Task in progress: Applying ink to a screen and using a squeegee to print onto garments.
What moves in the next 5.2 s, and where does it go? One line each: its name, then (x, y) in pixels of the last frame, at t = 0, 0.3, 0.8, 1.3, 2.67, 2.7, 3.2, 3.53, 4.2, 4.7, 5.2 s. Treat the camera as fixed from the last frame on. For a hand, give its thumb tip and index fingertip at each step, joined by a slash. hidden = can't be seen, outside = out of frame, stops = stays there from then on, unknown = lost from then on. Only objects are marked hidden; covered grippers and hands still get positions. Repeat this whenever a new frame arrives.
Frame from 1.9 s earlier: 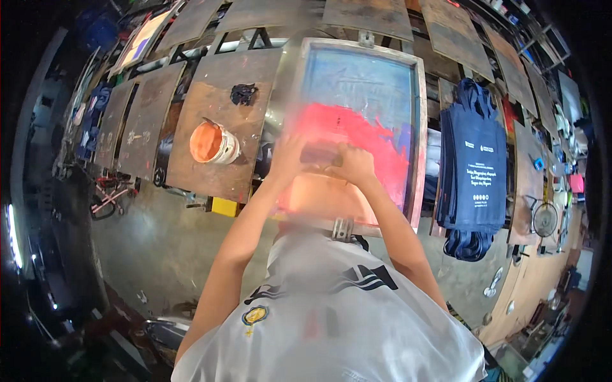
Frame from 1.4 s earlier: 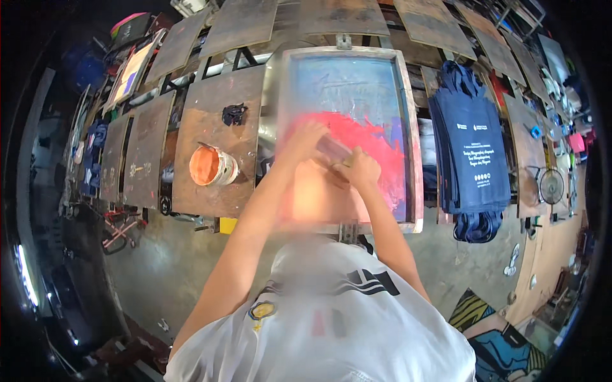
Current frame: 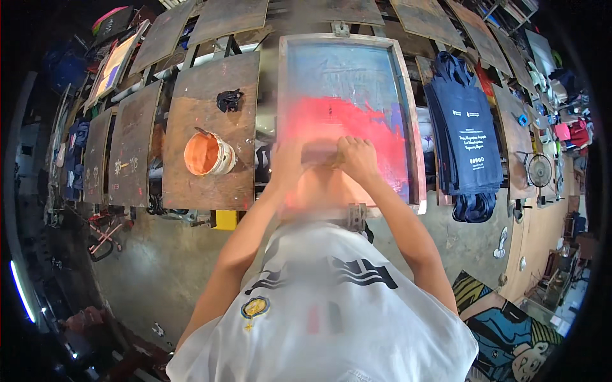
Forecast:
wooden squeegee: (319, 155) (316, 189) (315, 159) (318, 194) (320, 128) (320, 128) (320, 201) (320, 152) (321, 197) (317, 130) (319, 202)
left hand: (315, 166)/(305, 144) (305, 195)/(299, 172) (309, 166)/(300, 148) (305, 193)/(301, 181) (308, 140)/(300, 127) (306, 141)/(299, 128) (306, 201)/(302, 187) (311, 160)/(305, 141) (305, 200)/(305, 190) (306, 141)/(301, 132) (305, 206)/(304, 191)
right hand: (336, 164)/(343, 148) (336, 187)/(340, 180) (334, 163)/(338, 155) (337, 187)/(338, 183) (341, 130)/(340, 129) (341, 133)/(339, 130) (339, 198)/(342, 190) (334, 159)/(341, 150) (342, 195)/(341, 190) (333, 130)/(337, 128) (339, 201)/(339, 196)

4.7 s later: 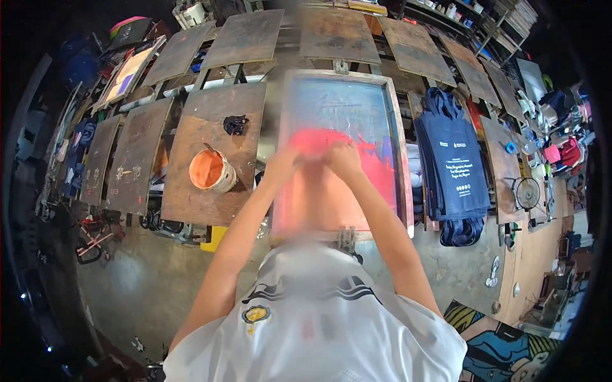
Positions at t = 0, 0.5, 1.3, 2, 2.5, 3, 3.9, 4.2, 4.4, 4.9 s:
wooden squeegee: (314, 159) (312, 225) (311, 204) (308, 171) (315, 215) (312, 180) (312, 171) (315, 209) (318, 211) (313, 185)
left hand: (303, 168)/(299, 159) (299, 228)/(298, 214) (296, 208)/(293, 198) (303, 179)/(297, 164) (305, 226)/(300, 207) (305, 189)/(304, 169) (300, 182)/(303, 164) (304, 219)/(305, 201) (302, 227)/(302, 209) (301, 191)/(305, 174)
right hand: (329, 160)/(332, 159) (331, 225)/(331, 220) (332, 199)/(334, 199) (325, 185)/(329, 173) (333, 223)/(330, 209) (327, 191)/(328, 176) (325, 183)/(327, 168) (333, 213)/(333, 199) (333, 219)/(330, 205) (327, 196)/(331, 181)

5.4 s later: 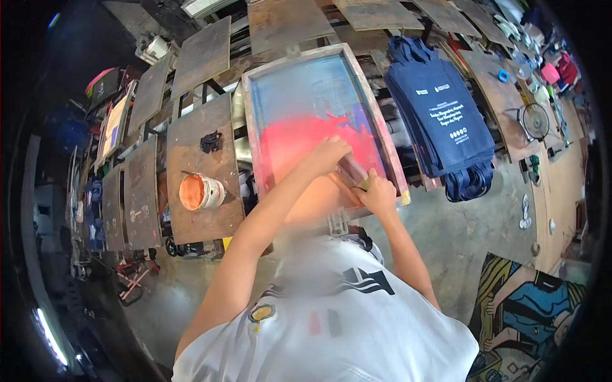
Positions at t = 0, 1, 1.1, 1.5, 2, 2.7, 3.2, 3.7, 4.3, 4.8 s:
wooden squeegee: (350, 172) (339, 174) (329, 175) (324, 174) (325, 179) (330, 176) (316, 166) (304, 203) (304, 205) (299, 206)
left hand: (334, 168)/(347, 155) (325, 158)/(334, 152) (319, 156)/(328, 153) (316, 154)/(324, 151) (328, 159)/(332, 160) (327, 159)/(333, 159) (305, 160)/(316, 147) (293, 206)/(288, 191) (292, 213)/(284, 199) (285, 214)/(281, 198)
right hand: (355, 190)/(370, 180) (342, 186)/(357, 176) (329, 188)/(345, 179) (318, 187)/(336, 184) (315, 191)/(333, 193) (323, 190)/(340, 189) (316, 183)/(332, 176) (320, 207)/(325, 192) (316, 206)/(311, 189) (313, 212)/(313, 193)

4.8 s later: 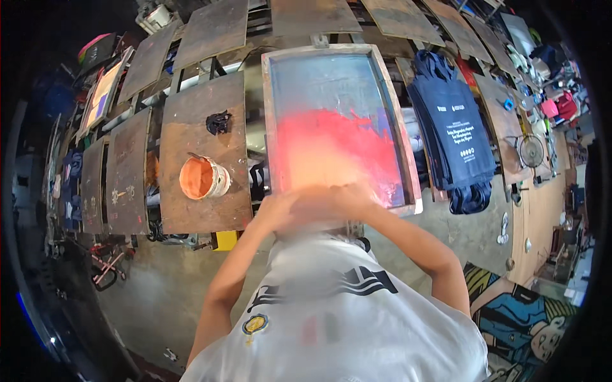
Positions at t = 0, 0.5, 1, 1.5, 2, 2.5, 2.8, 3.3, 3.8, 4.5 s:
wooden squeegee: (314, 205) (312, 181) (308, 157) (314, 201) (380, 173) (342, 163) (346, 161) (381, 172) (327, 154) (349, 156)
left hand: (298, 213)/(295, 195) (297, 184)/(295, 170) (294, 163)/(291, 152) (300, 203)/(296, 191) (368, 168)/(379, 153) (328, 160)/(336, 144) (333, 159)/(343, 140) (369, 165)/(383, 151) (315, 155)/(320, 136) (336, 149)/(346, 133)
right hand: (329, 213)/(330, 194) (328, 191)/(331, 177) (328, 158)/(329, 156) (338, 196)/(340, 189) (380, 190)/(393, 188) (347, 182)/(358, 174) (354, 180)/(362, 177) (378, 190)/(392, 188) (340, 166)/(345, 163) (356, 172)/(367, 168)

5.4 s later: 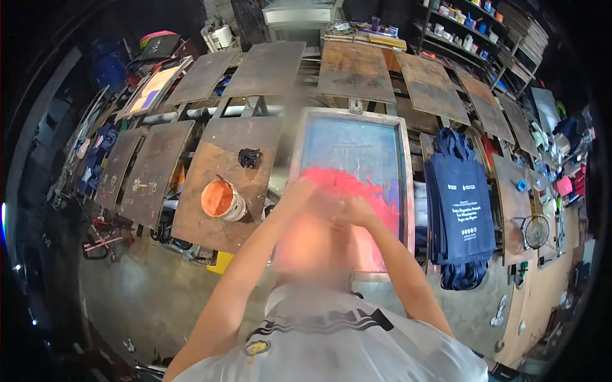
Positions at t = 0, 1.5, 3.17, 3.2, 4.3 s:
wooden squeegee: (325, 207) (317, 219) (317, 242) (318, 243) (322, 244)
left hand: (315, 206)/(314, 189) (306, 223)/(299, 206) (310, 246)/(307, 227) (310, 250)/(308, 231) (308, 237)/(304, 229)
right hand: (335, 223)/(340, 205) (327, 230)/(332, 211) (334, 244)/(343, 233) (336, 248)/(342, 237) (342, 234)/(342, 231)

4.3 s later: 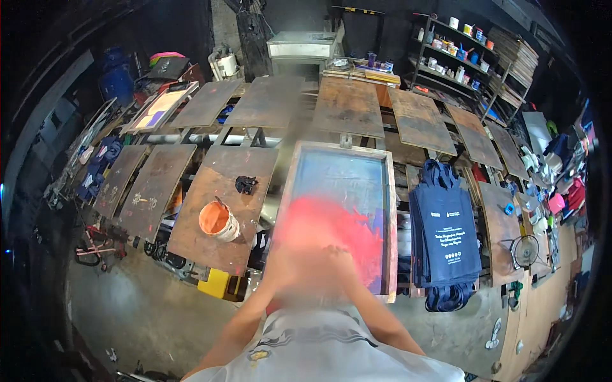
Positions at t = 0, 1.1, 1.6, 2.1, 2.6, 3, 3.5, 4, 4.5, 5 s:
wooden squeegee: (308, 267) (306, 282) (304, 239) (300, 266) (298, 258) (300, 261) (299, 284) (306, 248) (312, 288) (306, 241)
left hand: (296, 260)/(292, 253) (290, 281)/(286, 273) (292, 237)/(289, 228) (290, 269)/(286, 256) (285, 256)/(285, 248) (288, 262)/(283, 253) (284, 284)/(283, 273) (298, 255)/(292, 243) (300, 287)/(292, 280) (297, 246)/(290, 234)
right hand: (327, 258)/(327, 255) (322, 280)/(325, 275) (320, 240)/(323, 238) (319, 270)/(324, 264) (317, 260)/(319, 255) (315, 265)/(320, 260) (319, 277)/(320, 274) (325, 250)/(325, 246) (331, 283)/(332, 280) (319, 248)/(324, 243)

